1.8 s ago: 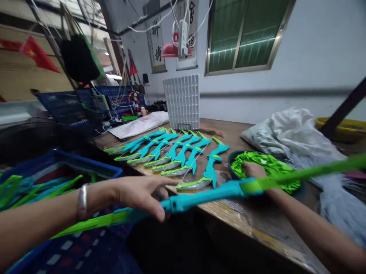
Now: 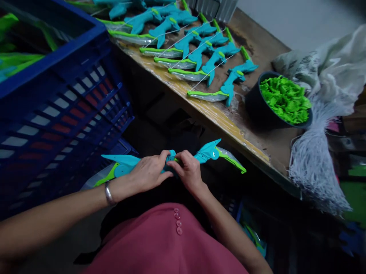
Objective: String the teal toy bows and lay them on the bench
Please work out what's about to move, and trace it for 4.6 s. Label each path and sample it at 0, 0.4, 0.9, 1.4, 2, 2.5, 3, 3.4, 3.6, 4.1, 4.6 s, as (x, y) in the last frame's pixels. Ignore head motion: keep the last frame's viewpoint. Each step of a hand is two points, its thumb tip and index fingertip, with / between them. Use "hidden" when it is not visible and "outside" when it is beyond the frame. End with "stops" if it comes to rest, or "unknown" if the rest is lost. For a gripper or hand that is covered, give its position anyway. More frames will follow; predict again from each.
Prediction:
teal and green toy bow: (170, 161) (169, 162) (169, 161) (169, 161) (170, 161) (169, 162) (165, 162) (158, 160) (160, 151) (172, 109) (180, 130)
small green plastic cap: (174, 160) (170, 165) (170, 162) (170, 160) (171, 161) (170, 166) (163, 161) (157, 157) hidden hidden hidden
left hand: (170, 172)/(169, 157) (170, 171)/(169, 155) (169, 170)/(169, 155) (169, 171)/(169, 155) (170, 170)/(171, 156) (170, 169)/(165, 159) (167, 165)/(166, 158) (160, 158)/(162, 151) unknown
right hand: (168, 160)/(174, 161) (170, 160)/(169, 160) (170, 157)/(171, 158) (170, 154)/(172, 156) (170, 157)/(173, 155) (166, 163)/(172, 156) (162, 164)/(169, 154) (272, 98)/(267, 102) (271, 99)/(275, 101) (277, 91)/(288, 101) (209, 139)/(204, 139)

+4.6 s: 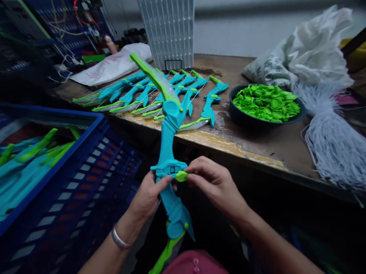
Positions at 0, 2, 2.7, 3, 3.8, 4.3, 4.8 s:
teal and green toy bow: (169, 170) hidden (196, 166) (194, 174) (167, 163) (176, 191) (172, 188)
small green plastic cap: (181, 176) hidden (192, 164) (190, 172) (168, 162) (177, 192) (173, 188)
white bowstring: hidden hidden hidden hidden (212, 160) (200, 179) (211, 174)
right hand: (189, 175)/(185, 177) (263, 161)/(261, 161) (325, 161)/(321, 164) (328, 160)/(323, 163) (214, 177)/(209, 177) (202, 164)/(197, 164) (229, 138)/(234, 133)

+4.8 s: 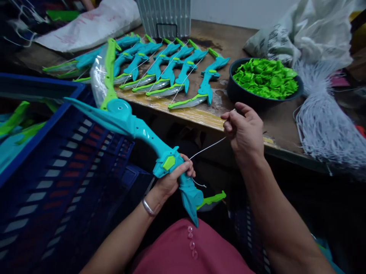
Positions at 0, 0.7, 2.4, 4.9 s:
teal and green toy bow: (168, 163) (173, 168) (91, 180) hidden
small green plastic cap: (169, 163) (176, 165) (89, 189) hidden
white bowstring: (207, 148) (204, 198) (184, 166) (196, 169)
left hand: (193, 163)/(189, 161) (198, 175)/(191, 170) (119, 180)/(116, 176) unknown
right hand: (228, 111)/(233, 106) (165, 174)/(170, 162) (197, 175)/(192, 176) (202, 169)/(200, 174)

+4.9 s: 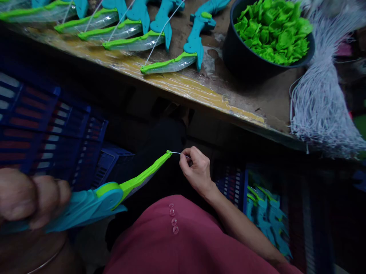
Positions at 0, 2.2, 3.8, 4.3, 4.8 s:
teal and green toy bow: hidden hidden (77, 255) (95, 228) (106, 226)
white bowstring: (177, 153) hidden outside (127, 208) (137, 166)

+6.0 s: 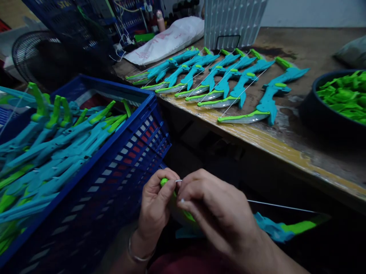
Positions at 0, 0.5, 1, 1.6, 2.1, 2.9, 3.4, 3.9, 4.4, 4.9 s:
teal and green toy bow: (240, 226) (239, 230) (235, 229) (238, 234) (240, 233) (244, 231) (245, 228) (246, 228) stops
white bowstring: (269, 205) (266, 209) (252, 197) (250, 198) (246, 197) (250, 197) (247, 195) (250, 195) (253, 196) (252, 197)
left hand: (173, 180)/(176, 188) (173, 186)/(179, 193) (176, 182)/(177, 194) (186, 193)/(188, 201) (187, 193)/(185, 200) (192, 191)/(189, 192) (193, 188)/(191, 195) (192, 190)/(188, 196) (194, 192)/(190, 195) (195, 193)/(190, 199)
right hand: (187, 198)/(185, 208) (175, 190)/(183, 196) (179, 191)/(180, 197) (188, 189)/(182, 194) (190, 188)/(185, 192) (191, 181)/(188, 182) (193, 182)/(189, 178) (193, 189)/(189, 193) (195, 194)/(191, 194) (194, 198)/(195, 195)

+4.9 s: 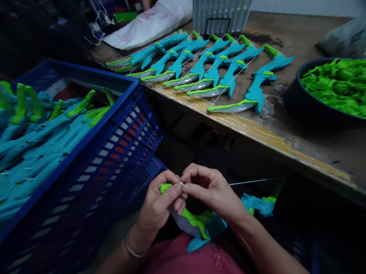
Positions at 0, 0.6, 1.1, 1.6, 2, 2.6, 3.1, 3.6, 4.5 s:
teal and green toy bow: (234, 212) (232, 212) (225, 210) (225, 208) (225, 209) (227, 207) (229, 207) (230, 206) (233, 205)
white bowstring: (239, 183) (240, 180) (223, 175) (223, 175) (223, 176) (225, 174) (227, 174) (231, 173) (232, 174)
left hand: (184, 183)/(180, 189) (187, 189)/(186, 193) (189, 195)/(192, 196) (191, 198)/(194, 198) (191, 199)/(195, 201) (194, 194)/(196, 201) (192, 191)/(195, 198) (194, 190)/(196, 205) (198, 191)/(201, 204)
right hand: (182, 188)/(184, 185) (184, 192)/(188, 191) (194, 192)/(192, 194) (193, 194)/(190, 195) (193, 193)/(196, 200) (200, 189)/(200, 198) (198, 191)/(195, 186) (197, 198)/(196, 198) (209, 198)/(215, 196)

